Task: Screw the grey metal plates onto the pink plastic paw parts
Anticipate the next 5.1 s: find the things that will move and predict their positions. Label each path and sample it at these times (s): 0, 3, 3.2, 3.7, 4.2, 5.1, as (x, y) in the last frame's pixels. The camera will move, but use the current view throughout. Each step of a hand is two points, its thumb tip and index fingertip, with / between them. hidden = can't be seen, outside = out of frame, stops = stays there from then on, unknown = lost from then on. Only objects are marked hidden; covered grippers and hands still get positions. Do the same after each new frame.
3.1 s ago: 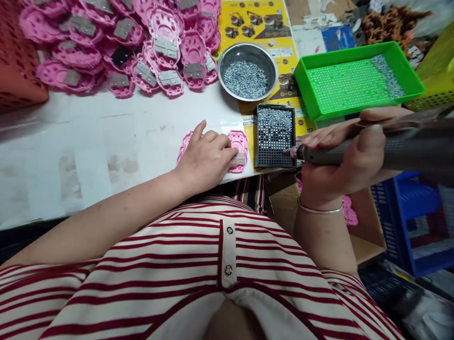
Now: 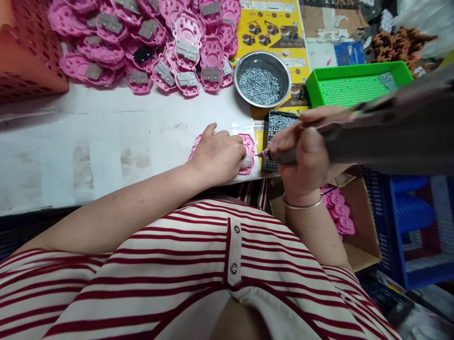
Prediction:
grey electric screwdriver: (369, 142) (382, 146) (381, 145) (386, 152) (342, 155) (333, 151)
left hand: (242, 159)/(238, 161) (242, 168)/(241, 159) (243, 168)/(241, 159) (243, 168)/(248, 145) (242, 166)/(249, 130) (243, 167)/(250, 130)
right hand: (300, 130)/(295, 113) (330, 125)/(324, 110) (336, 130)/(332, 117) (369, 128)/(356, 117) (281, 151)/(279, 127) (275, 151)/(272, 126)

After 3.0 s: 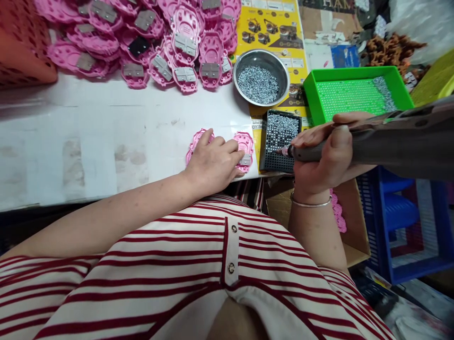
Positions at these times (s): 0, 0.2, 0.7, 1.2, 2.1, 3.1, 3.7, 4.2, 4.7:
grey electric screwdriver: (376, 146) (375, 145) (380, 152) (341, 154) (332, 149) hidden (346, 170) (340, 169) (344, 167)
left hand: (240, 167)/(239, 157) (240, 167)/(239, 157) (241, 166)/(246, 143) (240, 165)/(248, 128) (240, 165)/(248, 128) (240, 164)/(249, 131) (246, 165)/(245, 166) (246, 167)/(241, 170) (248, 173)/(247, 155)
right hand: (328, 125)/(322, 110) (333, 130)/(330, 117) (365, 128)/(353, 118) (281, 149)/(279, 125) (275, 149)/(272, 123) unknown

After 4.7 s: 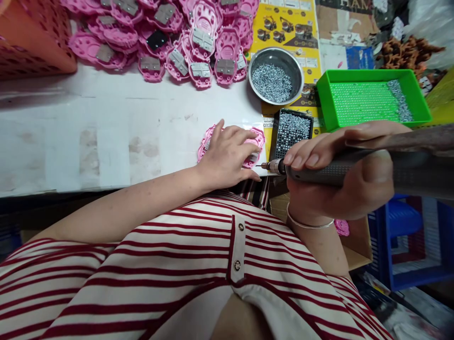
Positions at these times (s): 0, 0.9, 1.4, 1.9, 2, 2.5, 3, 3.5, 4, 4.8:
grey electric screwdriver: (372, 168) hidden hidden (377, 145) (381, 157) (383, 179) (362, 180) (357, 185) (357, 185) (386, 151)
pink paw part with grey plate: (254, 147) (256, 154) (256, 154) (258, 152) (258, 152) (206, 71) stops
pink paw part with grey plate: (208, 144) (208, 144) (208, 144) (208, 144) (208, 144) (208, 144) (214, 146) (211, 147) (215, 146) (248, 150)
left hand: (257, 172)/(256, 154) (253, 172)/(259, 150) (253, 170)/(258, 150) (255, 171)/(258, 152) (255, 170)/(257, 155) (212, 75)/(203, 55) (219, 153)/(220, 148) (208, 143)/(213, 146) (212, 151)/(217, 146) (247, 157)/(244, 151)

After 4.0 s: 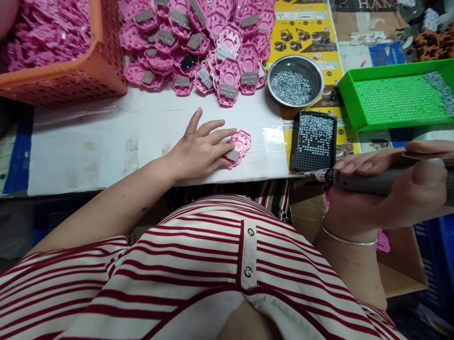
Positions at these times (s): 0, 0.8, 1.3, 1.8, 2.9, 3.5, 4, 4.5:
grey electric screwdriver: (394, 182) (426, 144) (413, 140) (410, 137) (417, 132) (406, 136) (397, 128) (389, 124)
pink paw part with grey plate: (237, 148) (264, 153) stops
left hand: (232, 156)/(236, 151) (265, 161)/(262, 156) (263, 157)/(261, 155) (262, 160)/(263, 158) (265, 160)/(264, 157) stops
right hand: (422, 163)/(412, 148) (396, 127)/(394, 109) (393, 120)/(383, 109) (393, 119)/(384, 109) (388, 114)/(379, 106) (369, 121)/(356, 106) (339, 123)/(334, 107) (331, 122)/(330, 105)

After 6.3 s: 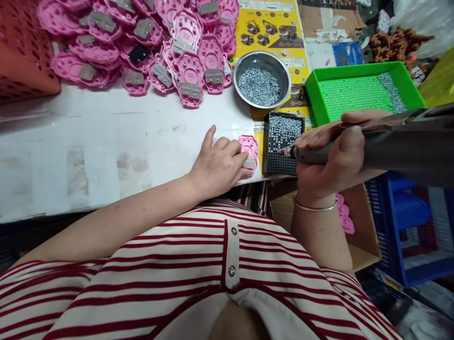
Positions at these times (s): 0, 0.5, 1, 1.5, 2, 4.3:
grey electric screwdriver: (376, 149) (373, 140) (357, 171) (354, 161) (364, 158) hidden
right hand: (343, 133)/(339, 117) (338, 127)/(336, 111) (306, 164)/(309, 134) (295, 152)/(290, 131) (299, 151)/(295, 125) unknown

